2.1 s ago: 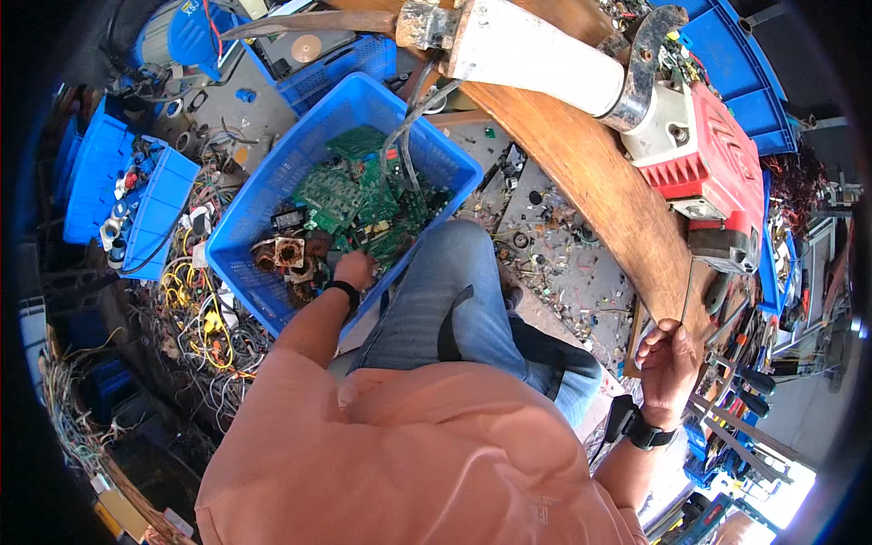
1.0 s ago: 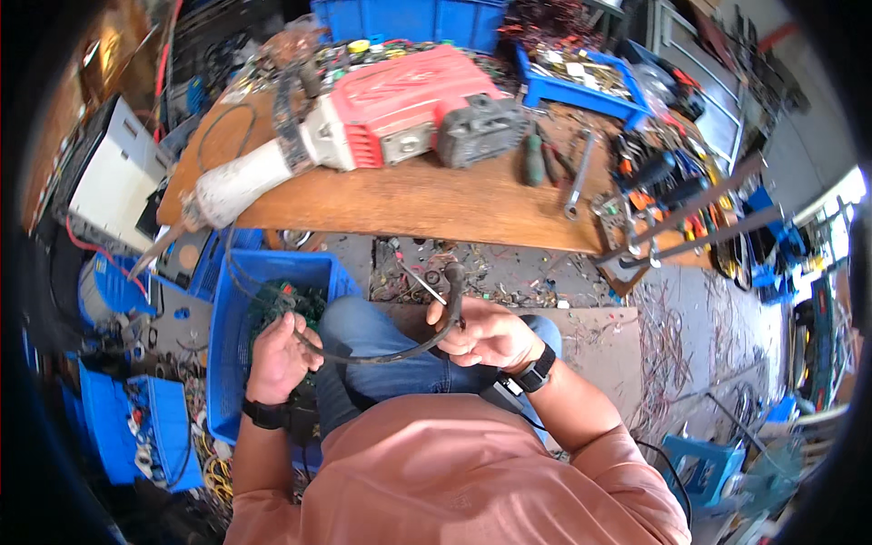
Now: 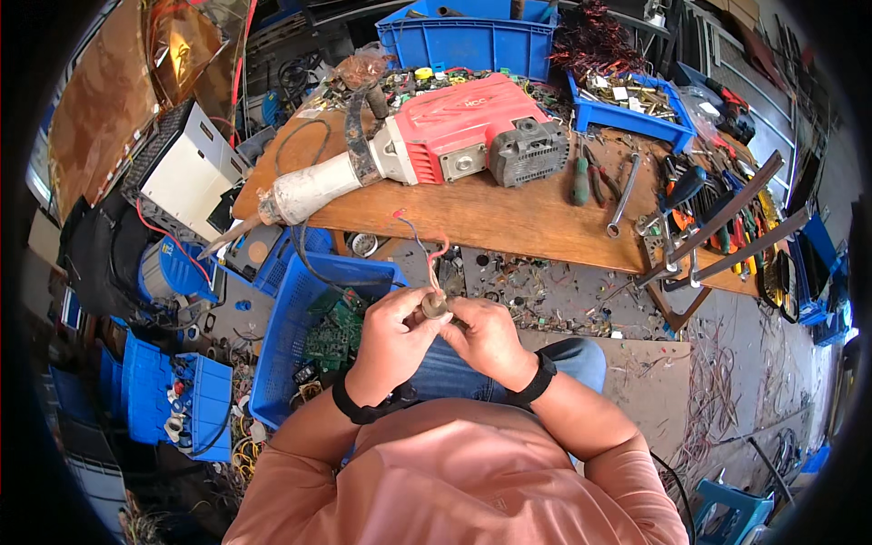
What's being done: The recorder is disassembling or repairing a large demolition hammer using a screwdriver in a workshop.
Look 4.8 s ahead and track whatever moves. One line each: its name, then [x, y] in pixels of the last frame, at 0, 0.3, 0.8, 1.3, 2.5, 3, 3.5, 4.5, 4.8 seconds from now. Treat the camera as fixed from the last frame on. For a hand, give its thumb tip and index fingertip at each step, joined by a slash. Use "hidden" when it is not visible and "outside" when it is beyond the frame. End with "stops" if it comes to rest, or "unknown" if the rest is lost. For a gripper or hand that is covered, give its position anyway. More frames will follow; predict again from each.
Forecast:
black power cord with exposed wires: [357, 289] [350, 283] [339, 279] [306, 266] stops
long thin screwdriver: [451, 302] [447, 299] [556, 327] [563, 346] [524, 269] [481, 213] [474, 225] stops
left hand: [447, 316]/[440, 299] [408, 310]/[405, 296] [252, 336]/[249, 324] [300, 333]/[292, 321] [472, 275]/[477, 264] [485, 219]/[492, 232] [471, 218]/[477, 224] [476, 211]/[474, 227] [476, 213]/[475, 229]
right hand: [440, 329]/[444, 312] [468, 312]/[465, 305] [579, 331]/[571, 341] [581, 342]/[571, 344] [548, 266]/[537, 274] [494, 230]/[481, 241] [486, 240]/[474, 250] [485, 248]/[485, 242] [492, 240]/[479, 254]

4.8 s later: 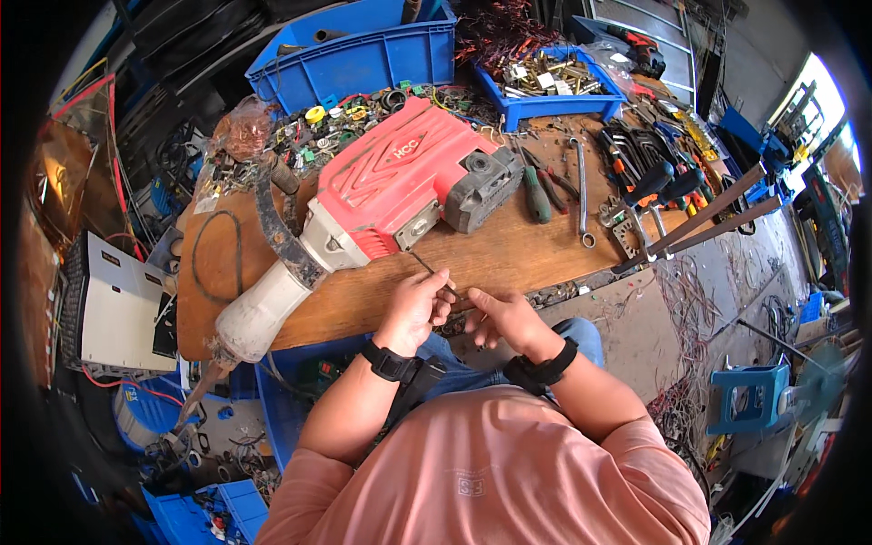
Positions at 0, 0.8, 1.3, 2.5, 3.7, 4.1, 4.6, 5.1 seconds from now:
long thin screwdriver: [443, 283] [442, 277] [438, 276] [441, 271] [450, 265] [452, 269] stops
left hand: [443, 269]/[448, 286] [440, 274]/[448, 284] [436, 267]/[442, 282] [444, 265]/[444, 278] [455, 267]/[464, 276] stops
right hand: [473, 294]/[463, 309] [463, 288]/[456, 309] [451, 294]/[444, 315] [465, 294]/[473, 282] [481, 286]/[479, 275] [477, 286]/[477, 304] [487, 283]/[468, 270] [472, 288]/[469, 292]

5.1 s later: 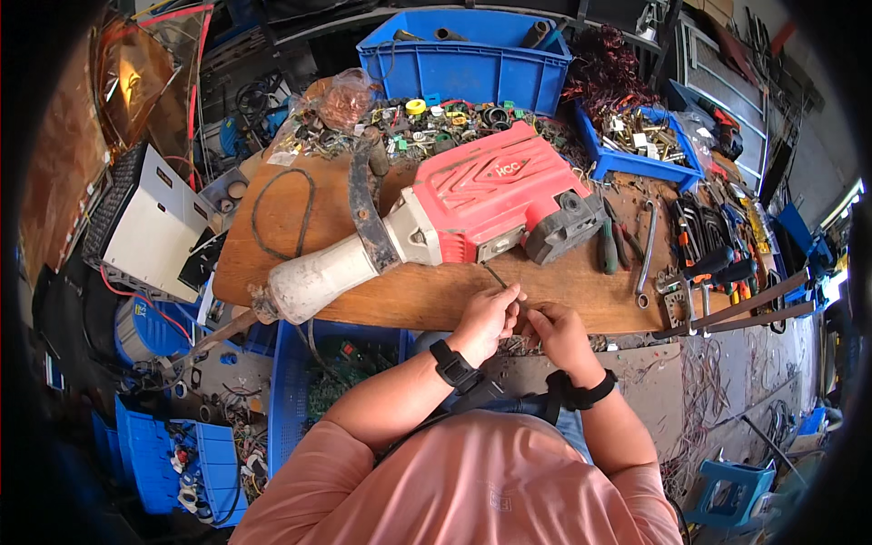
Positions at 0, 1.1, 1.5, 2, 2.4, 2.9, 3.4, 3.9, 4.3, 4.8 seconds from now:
right hand: [529, 315]/[523, 319] [550, 303]/[534, 321] [542, 311]/[540, 301] [529, 323]/[528, 321] [547, 303]/[530, 323] [522, 316]/[520, 326] [529, 312]/[512, 334] [527, 320]/[524, 302] [529, 311]/[518, 333] [525, 315]/[512, 324]

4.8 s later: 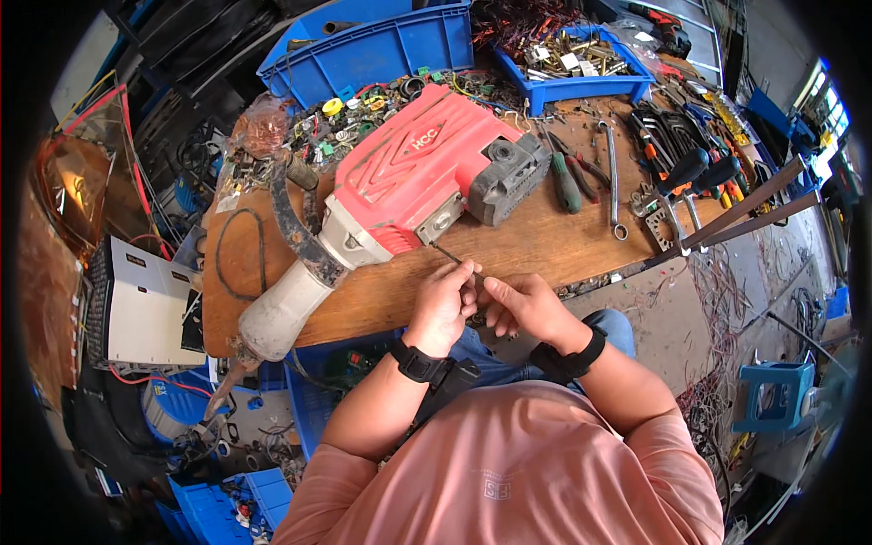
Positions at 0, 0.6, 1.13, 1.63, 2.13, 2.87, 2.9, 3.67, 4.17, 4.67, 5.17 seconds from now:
long thin screwdriver: [467, 268] [467, 269] [498, 244] [501, 236] [502, 236] [504, 240] [504, 239] [500, 238] [491, 228] stops
left hand: [466, 262]/[475, 270] [465, 260]/[472, 271] [486, 229]/[496, 241] [488, 221]/[500, 232] [491, 221]/[502, 232] [489, 220]/[500, 231] [489, 220]/[500, 230] [481, 217]/[486, 226] [474, 220]/[482, 229] [473, 214]/[481, 223] [476, 212]/[486, 223]
right hand: [489, 287]/[481, 298] [499, 294]/[490, 279] [516, 262]/[498, 280] [522, 252]/[499, 267] [524, 252]/[503, 267] [514, 264]/[504, 267] [515, 265]/[506, 265] [531, 237]/[507, 259] [508, 259]/[511, 247] [508, 250]/[500, 254] [528, 231]/[509, 246]

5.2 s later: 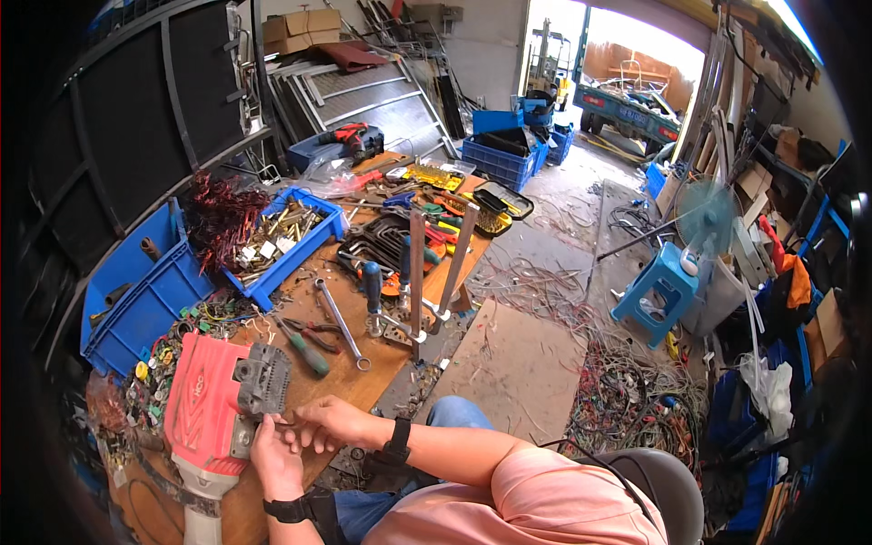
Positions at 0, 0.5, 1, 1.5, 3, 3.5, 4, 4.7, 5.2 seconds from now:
long thin screwdriver: [282, 421] [284, 422] [283, 418] [279, 427] [289, 423] [291, 435] [360, 421] [338, 445] [290, 457]
left hand: [263, 415]/[275, 418] [264, 416]/[277, 414] [266, 416]/[276, 415] [267, 417]/[273, 419] [249, 420]/[257, 422] [250, 417]/[255, 420] [310, 477]/[313, 479] [278, 482]/[294, 482] [279, 453]/[293, 450]
right hand: [298, 411]/[297, 427] [289, 424]/[293, 443] [295, 412]/[294, 427] [296, 441]/[283, 428] [304, 426]/[303, 427] [310, 444]/[305, 442] [383, 422]/[379, 425] [361, 441]/[355, 442] [314, 452]/[310, 453]

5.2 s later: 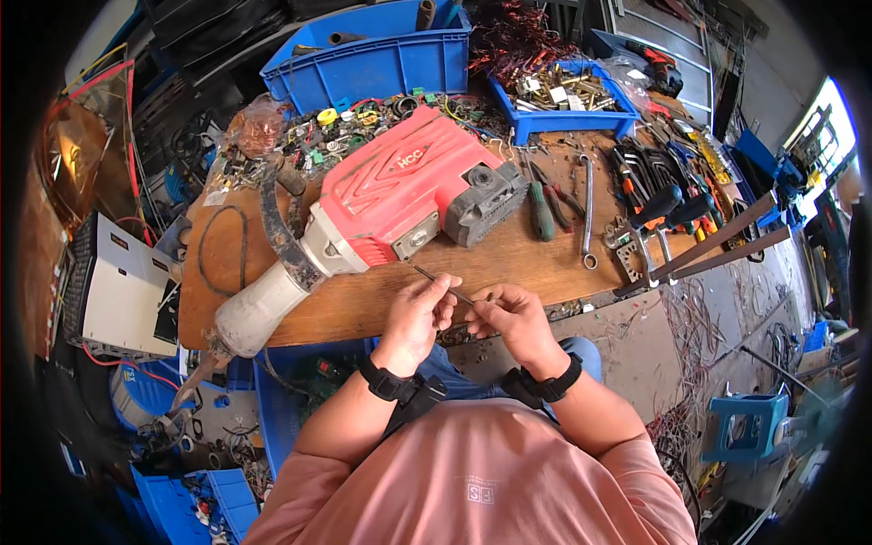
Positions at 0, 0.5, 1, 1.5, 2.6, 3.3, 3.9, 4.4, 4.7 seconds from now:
right hand: [481, 304]/[475, 301] [472, 299]/[464, 304] [466, 299]/[456, 299] [461, 309]/[461, 302] [463, 301]/[459, 315] [461, 307]/[453, 323] [464, 304]/[461, 297] [470, 307]/[468, 294] [461, 297]/[458, 316]

